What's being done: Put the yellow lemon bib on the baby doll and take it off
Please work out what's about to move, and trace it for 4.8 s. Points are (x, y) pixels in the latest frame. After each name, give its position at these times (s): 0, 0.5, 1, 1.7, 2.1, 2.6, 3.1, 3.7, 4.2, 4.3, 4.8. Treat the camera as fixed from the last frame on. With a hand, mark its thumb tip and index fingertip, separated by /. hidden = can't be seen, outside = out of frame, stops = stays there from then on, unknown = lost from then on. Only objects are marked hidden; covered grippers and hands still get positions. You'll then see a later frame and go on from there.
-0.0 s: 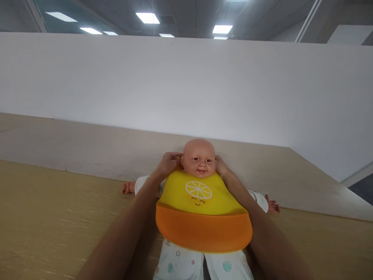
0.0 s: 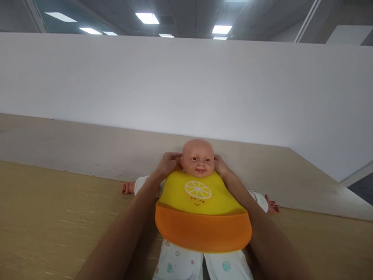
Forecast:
yellow lemon bib with orange pocket: (201, 210) (198, 208) (195, 207) (194, 205) (194, 205) (194, 202) (190, 200) (194, 195) (194, 188) (195, 189) (198, 193)
baby doll in white pajamas: (201, 230) (200, 229) (197, 227) (195, 224) stops
right hand: (201, 158)/(200, 162) (206, 160)/(202, 157) (205, 163)/(199, 161) (206, 166)/(202, 166) (206, 167)/(202, 167) (207, 167)/(203, 166) (209, 168)/(206, 168) (221, 184)/(218, 175) (221, 179)/(218, 172) (223, 179)/(221, 174) (232, 200)/(232, 190)

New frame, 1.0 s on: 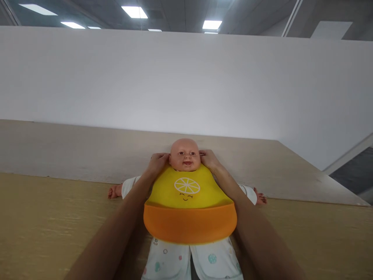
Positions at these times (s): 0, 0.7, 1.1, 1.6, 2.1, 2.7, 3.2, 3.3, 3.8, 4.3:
yellow lemon bib with orange pocket: (189, 204) (187, 202) (188, 202) (187, 199) (184, 198) (186, 192) (186, 186) (187, 187) (188, 190) (186, 192)
right hand: (197, 160)/(192, 158) (199, 163)/(194, 163) (199, 163)/(195, 164) (200, 163)/(195, 163) (201, 164)/(199, 165) (211, 180)/(209, 171) (211, 175)/(209, 169) (214, 174)/(212, 170) (222, 195)/(222, 185) (241, 203)/(237, 193)

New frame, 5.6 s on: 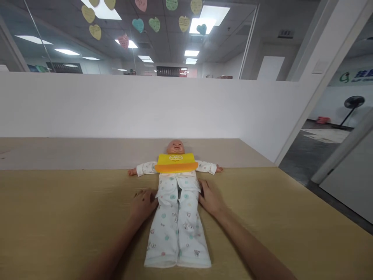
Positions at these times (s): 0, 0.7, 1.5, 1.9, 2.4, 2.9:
left hand: (156, 199)/(154, 199) (153, 199)/(152, 199) (154, 195)/(154, 193) (155, 194)/(157, 191) (156, 192)/(158, 186) (151, 196)/(150, 195)

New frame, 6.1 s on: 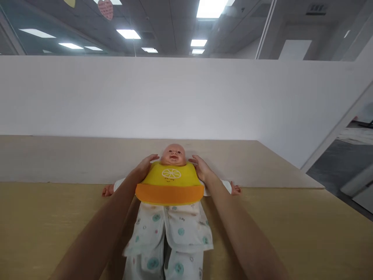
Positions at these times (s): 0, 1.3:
yellow lemon bib with orange pocket: (171, 184) outside
baby doll in white pajamas: (170, 208) outside
left hand: (160, 158)/(163, 161) (151, 223)/(158, 193)

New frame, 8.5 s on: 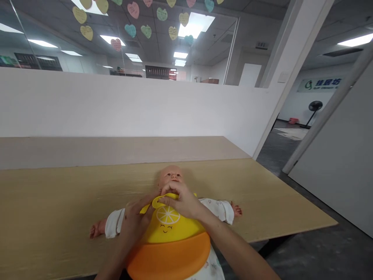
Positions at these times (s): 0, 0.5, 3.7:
yellow lemon bib with orange pocket: (169, 236) (169, 227) (246, 190)
right hand: (157, 203)/(162, 199) (194, 167)/(198, 166) (277, 210)/(280, 206)

